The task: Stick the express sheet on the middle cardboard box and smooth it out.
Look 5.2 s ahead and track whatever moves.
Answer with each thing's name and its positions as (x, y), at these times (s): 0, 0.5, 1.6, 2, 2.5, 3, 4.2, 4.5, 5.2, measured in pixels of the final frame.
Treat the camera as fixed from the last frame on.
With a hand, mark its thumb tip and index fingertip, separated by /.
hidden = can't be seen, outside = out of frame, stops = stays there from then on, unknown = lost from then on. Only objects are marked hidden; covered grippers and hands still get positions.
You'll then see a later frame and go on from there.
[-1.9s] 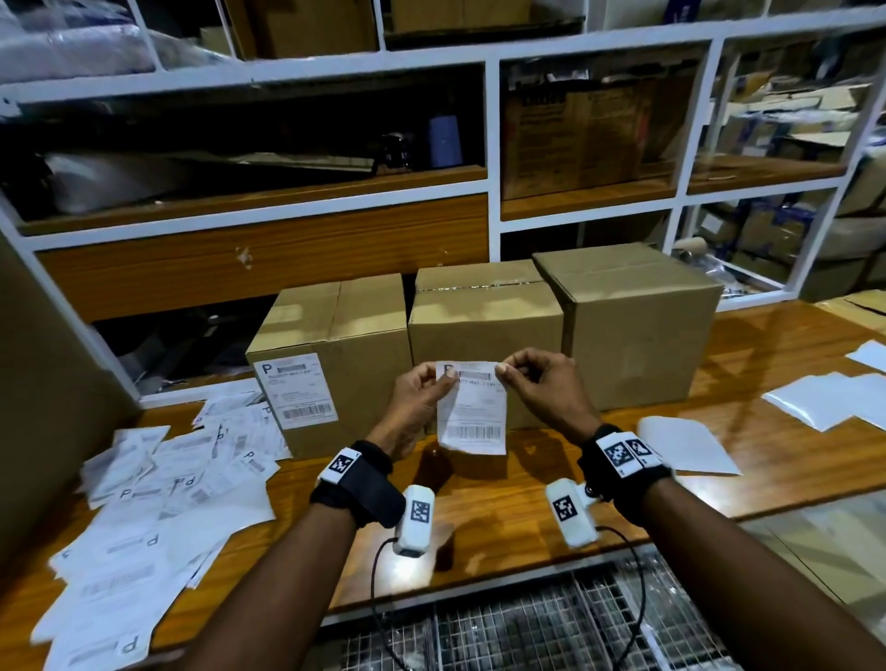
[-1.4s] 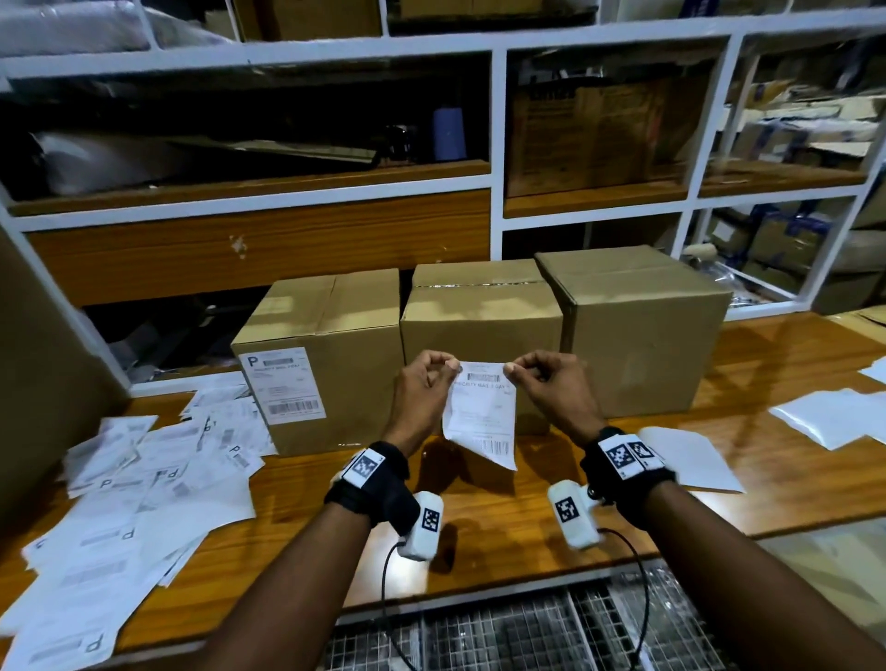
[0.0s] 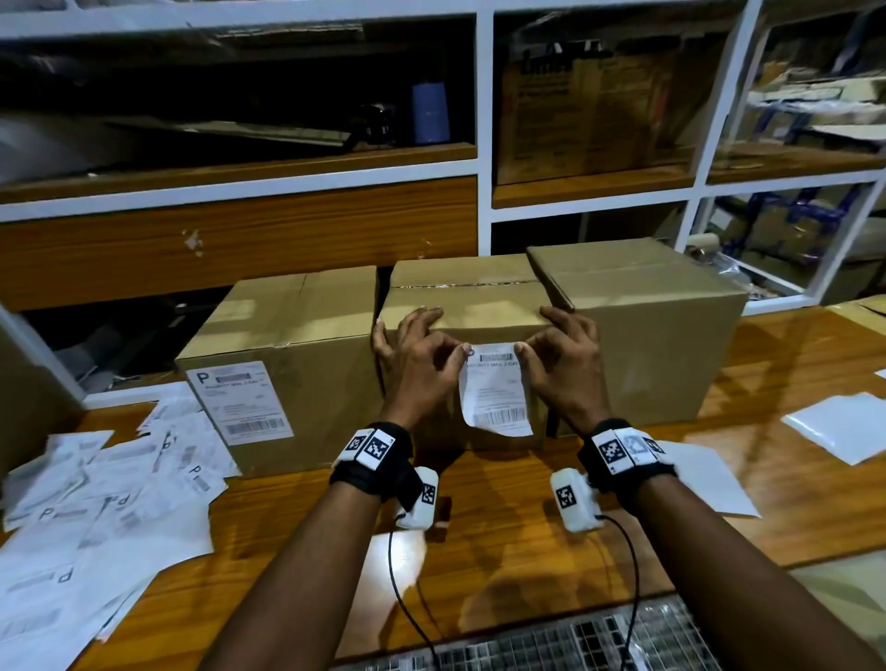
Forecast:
left hand: (467, 350)/(459, 352) (473, 354)/(457, 356) (471, 348)/(459, 350) (470, 350)/(456, 352) (452, 340)/(438, 316) (446, 345)/(448, 328) (437, 340)/(445, 331) (485, 359)/(445, 341) (447, 361)/(445, 325)
right hand: (523, 353)/(529, 353) (526, 357)/(532, 359) (524, 354)/(531, 357) (522, 353)/(530, 355) (534, 341)/(552, 317) (535, 350)/(551, 319) (491, 356)/(542, 329) (534, 350)/(545, 327) (523, 406)/(549, 322)

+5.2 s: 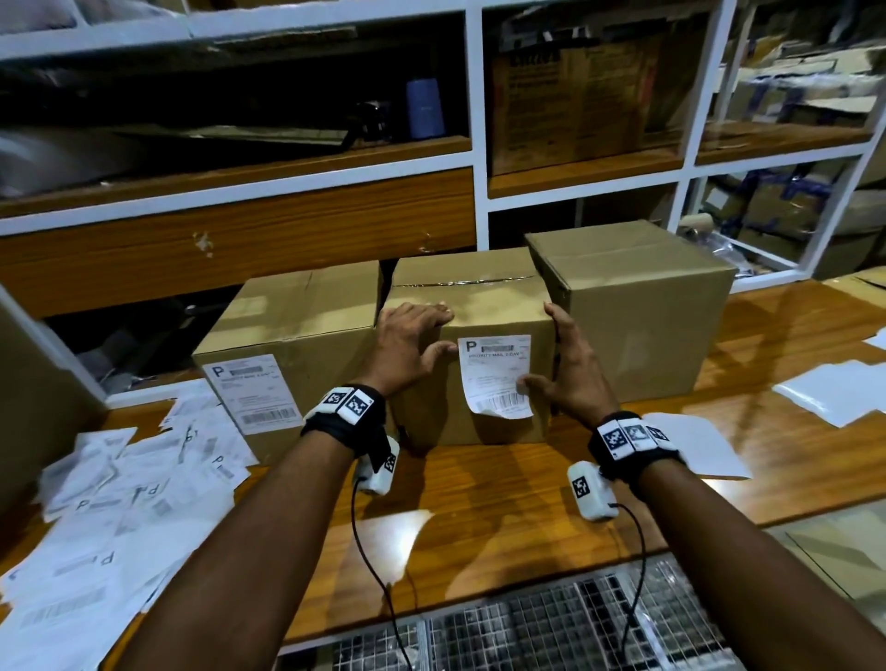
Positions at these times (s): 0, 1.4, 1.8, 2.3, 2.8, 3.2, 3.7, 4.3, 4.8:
left hand: (452, 344)/(448, 311) (424, 356)/(440, 305) (423, 356)/(439, 307) (424, 357)/(438, 305) (425, 355)/(438, 305) (425, 354)/(438, 304) (426, 354)/(438, 304) (478, 359)/(440, 320) (486, 348)/(439, 328)
right hand: (525, 383)/(546, 304) (491, 388)/(459, 354) (496, 422)/(461, 401) (515, 443)/(482, 419) (560, 454)/(525, 426) (515, 441)/(484, 415) (527, 466)/(498, 439) (512, 348)/(556, 293) (528, 330)/(544, 301)

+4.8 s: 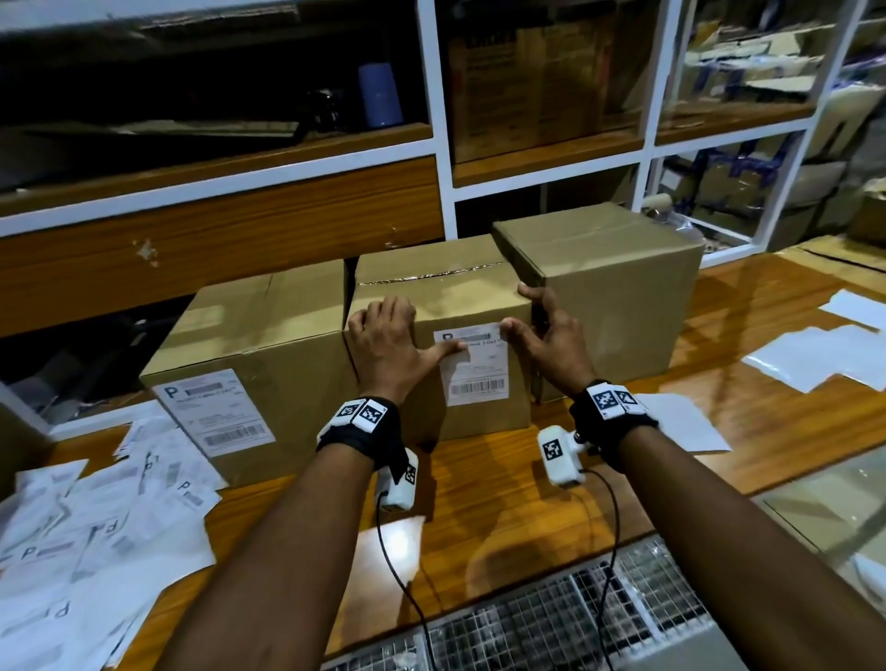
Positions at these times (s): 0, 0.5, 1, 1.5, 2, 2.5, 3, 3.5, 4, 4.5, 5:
left hand: (464, 343)/(413, 326) (429, 328)/(410, 319) (440, 334)/(410, 317) (451, 363)/(412, 317) (452, 354)/(411, 313) (450, 354)/(411, 316) (442, 343)/(412, 314) (436, 320)/(414, 320) (423, 318)/(413, 315) (408, 328)/(405, 294) (305, 344)/(303, 328)
right hand: (506, 322)/(520, 290) (495, 353)/(516, 316) (492, 379)/(515, 360) (479, 407)/(515, 359) (459, 403)/(516, 361) (491, 347)/(502, 330) (492, 324)/(505, 316) (490, 310)/(505, 320) (512, 310)/(506, 323) (485, 300)/(496, 295) (488, 285)/(507, 263)

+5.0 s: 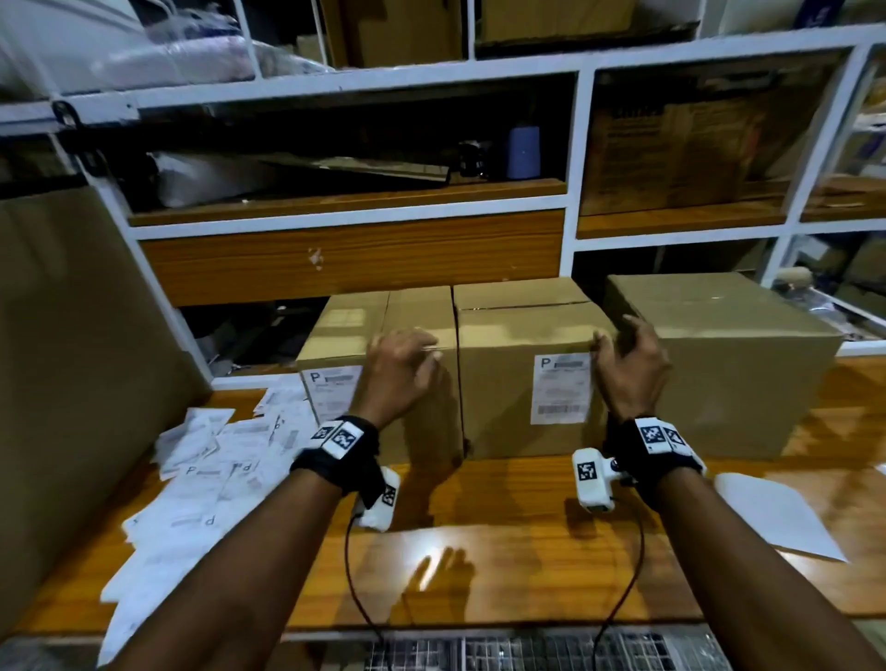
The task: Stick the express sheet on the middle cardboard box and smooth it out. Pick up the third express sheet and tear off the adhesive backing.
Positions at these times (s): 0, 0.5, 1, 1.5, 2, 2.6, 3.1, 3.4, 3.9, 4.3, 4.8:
creased white shipping label: hidden hidden hidden hidden hidden hidden (221, 587) (220, 588) (212, 601) (234, 587) (333, 466)
small stack of shipping labels: (155, 588) (155, 588) (155, 588) (176, 579) (163, 557) (173, 509) (156, 530) (155, 537) (163, 550) (162, 575) (146, 587)
blank glossy backing sheet: (275, 501) (275, 501) (275, 501) (255, 529) (266, 502) (252, 507) (210, 509) (232, 523) stops
left hand: (434, 356)/(434, 343) (263, 431)/(261, 431) (171, 520)/(152, 519) (188, 545)/(169, 496) (156, 487)/(156, 480) (147, 450)/(135, 437) (150, 484)/(130, 468) (163, 510)/(128, 489) (177, 527)/(153, 504) (178, 530)/(167, 512) (280, 452)/(332, 497)
right hand: (600, 335)/(622, 319) (470, 366)/(477, 360) (283, 484)/(295, 468) (257, 533)/(275, 502) (277, 495)/(290, 479) (209, 467)/(214, 470) (244, 479)/(245, 482) (240, 553)/(243, 539) (220, 650)/(225, 620) (282, 570)/(274, 571) (402, 475)/(391, 465)

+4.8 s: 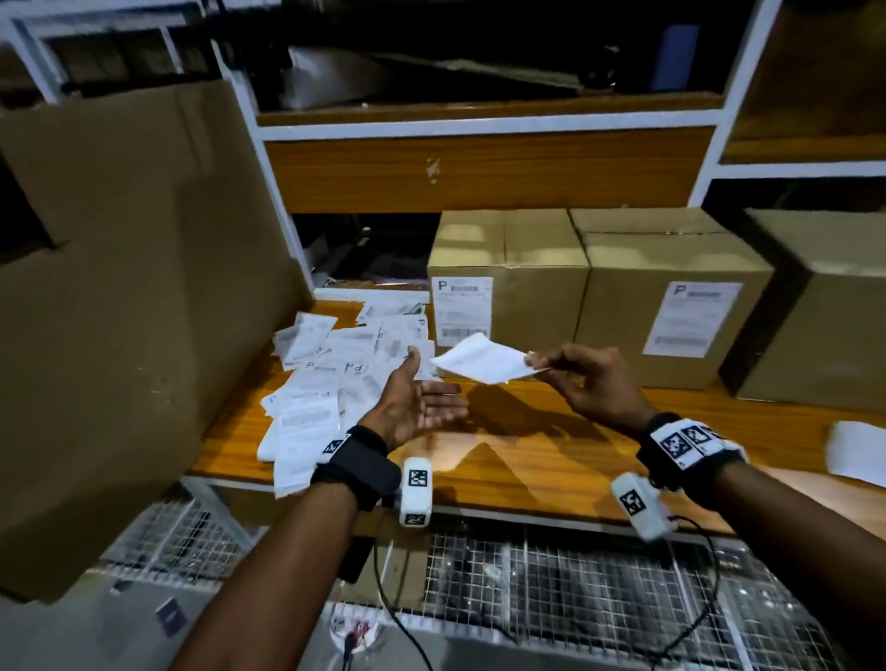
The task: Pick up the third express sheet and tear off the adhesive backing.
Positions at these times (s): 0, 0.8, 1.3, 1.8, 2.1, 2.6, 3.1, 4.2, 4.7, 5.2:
creased white shipping label: (486, 360) (543, 365) (554, 370) (548, 370) (543, 376) (551, 380) (572, 381) (568, 392) (561, 379) (543, 385)
left hand: (419, 348)/(460, 394) (490, 355)/(492, 356) (495, 344)/(499, 344) (522, 344)/(524, 345) (527, 350)/(531, 353) (532, 350)/(539, 361) (551, 354)/(556, 367) (538, 362)/(547, 369) (505, 352)/(517, 345) (499, 363)/(503, 357)
right hand: (544, 376)/(537, 365) (575, 361)/(572, 355) (586, 354)/(586, 348) (547, 350)/(542, 361) (539, 364)/(538, 364) (553, 361)/(550, 372) (567, 366)/(568, 372) (569, 367)/(562, 381) (583, 365)/(580, 386) (589, 364)/(580, 377)

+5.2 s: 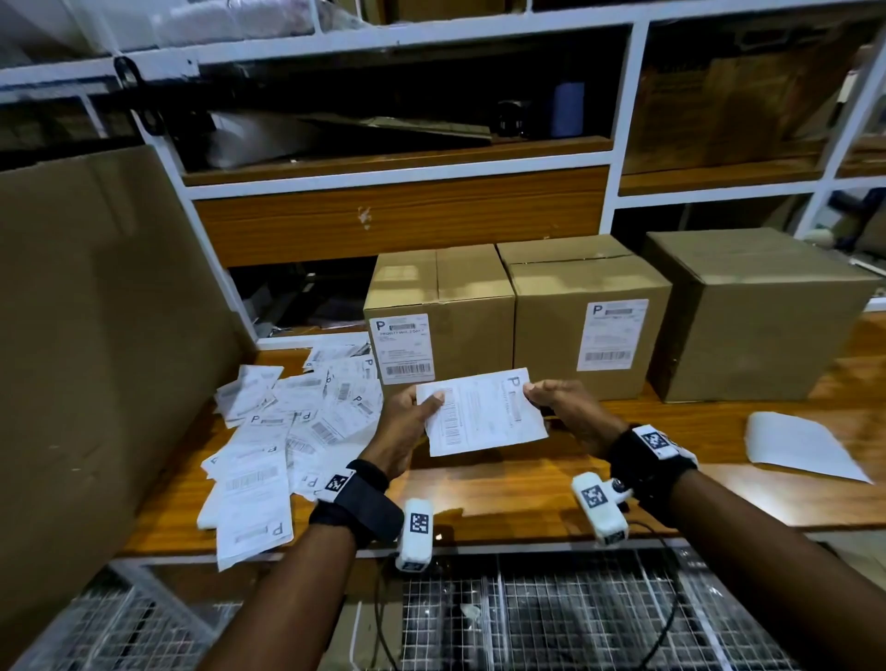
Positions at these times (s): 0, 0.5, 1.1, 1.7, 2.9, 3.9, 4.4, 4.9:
creased white shipping label: (480, 412) (477, 423) (550, 469) stops
white shipping label with peel-off backing: hidden hidden (308, 421) (304, 407) (346, 344) (466, 379) (483, 386) (533, 349)
left hand: (440, 395)/(444, 389) (440, 417)/(431, 404) (344, 443)/(336, 443) (343, 425)/(316, 402) (325, 349)/(330, 350) (454, 347)/(462, 356) (475, 349)/(487, 360) (462, 364)/(474, 359)
right hand: (525, 386)/(518, 399) (520, 406)/(520, 411) (564, 434)/(573, 423) (460, 463)/(478, 455) (370, 328)/(371, 328) (475, 351)/(471, 353) (496, 360)/(491, 362) (600, 358)/(592, 359)

